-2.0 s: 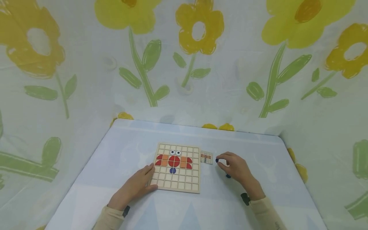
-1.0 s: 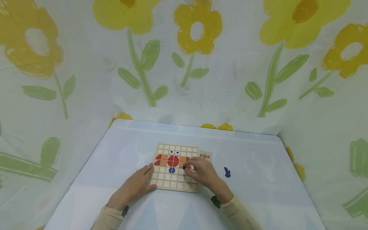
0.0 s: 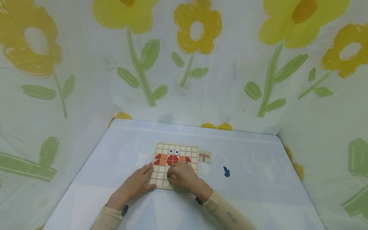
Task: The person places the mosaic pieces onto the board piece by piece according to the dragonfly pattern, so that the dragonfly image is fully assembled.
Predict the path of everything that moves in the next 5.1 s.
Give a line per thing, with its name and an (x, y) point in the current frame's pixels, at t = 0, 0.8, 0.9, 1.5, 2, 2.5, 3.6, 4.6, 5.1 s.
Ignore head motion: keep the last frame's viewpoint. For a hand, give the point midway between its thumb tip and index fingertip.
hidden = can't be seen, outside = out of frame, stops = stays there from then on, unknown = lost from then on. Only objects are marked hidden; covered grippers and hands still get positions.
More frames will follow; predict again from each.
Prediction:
right hand: (166, 178) (166, 178) (165, 178) (165, 178) (166, 179) (175, 174) (226, 172) (220, 170) (219, 171)

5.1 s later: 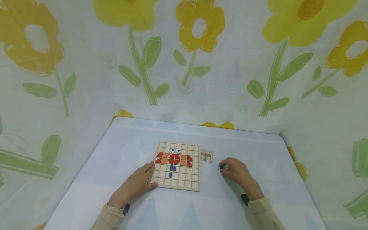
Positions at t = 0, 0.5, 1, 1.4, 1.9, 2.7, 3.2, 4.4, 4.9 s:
blue semicircle mosaic piece: (221, 167) (218, 165) (206, 164) (198, 164) (187, 168) (175, 174) stops
right hand: (220, 170) (216, 168) (204, 167) (196, 166) (184, 170) (173, 177) (171, 178) (207, 164) (228, 173)

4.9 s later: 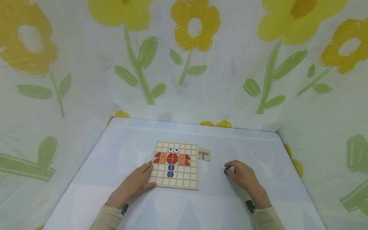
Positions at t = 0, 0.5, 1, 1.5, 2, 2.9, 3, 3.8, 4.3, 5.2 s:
blue semicircle mosaic piece: (226, 172) (226, 173) (219, 171) (218, 174) (217, 173) (196, 168) (194, 168) (171, 176) (167, 181) (167, 181)
right hand: (225, 171) (226, 175) (217, 175) (218, 176) (216, 176) (194, 170) (192, 171) (169, 178) (164, 183) (163, 184)

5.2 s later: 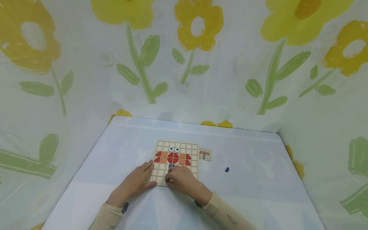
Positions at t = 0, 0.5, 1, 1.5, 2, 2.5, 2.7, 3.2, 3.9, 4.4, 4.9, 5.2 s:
blue semicircle mosaic piece: (227, 169) (227, 169) (227, 169) (227, 169) (227, 169) (228, 169) (227, 169) (226, 170) (224, 170) (217, 167) (203, 165) (194, 169)
right hand: (164, 184) (164, 184) (175, 172) (209, 165) (228, 165) (229, 171) (228, 171) (226, 173) (223, 173) (215, 170) (201, 169) (192, 171)

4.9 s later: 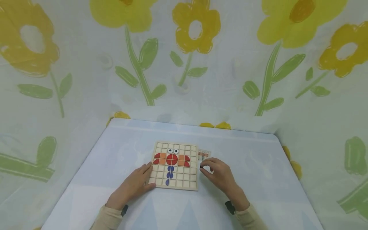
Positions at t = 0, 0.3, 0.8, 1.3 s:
blue semicircle mosaic piece: (202, 166) (193, 170) (178, 175) hidden
right hand: (200, 170) (190, 173) (175, 177) unknown

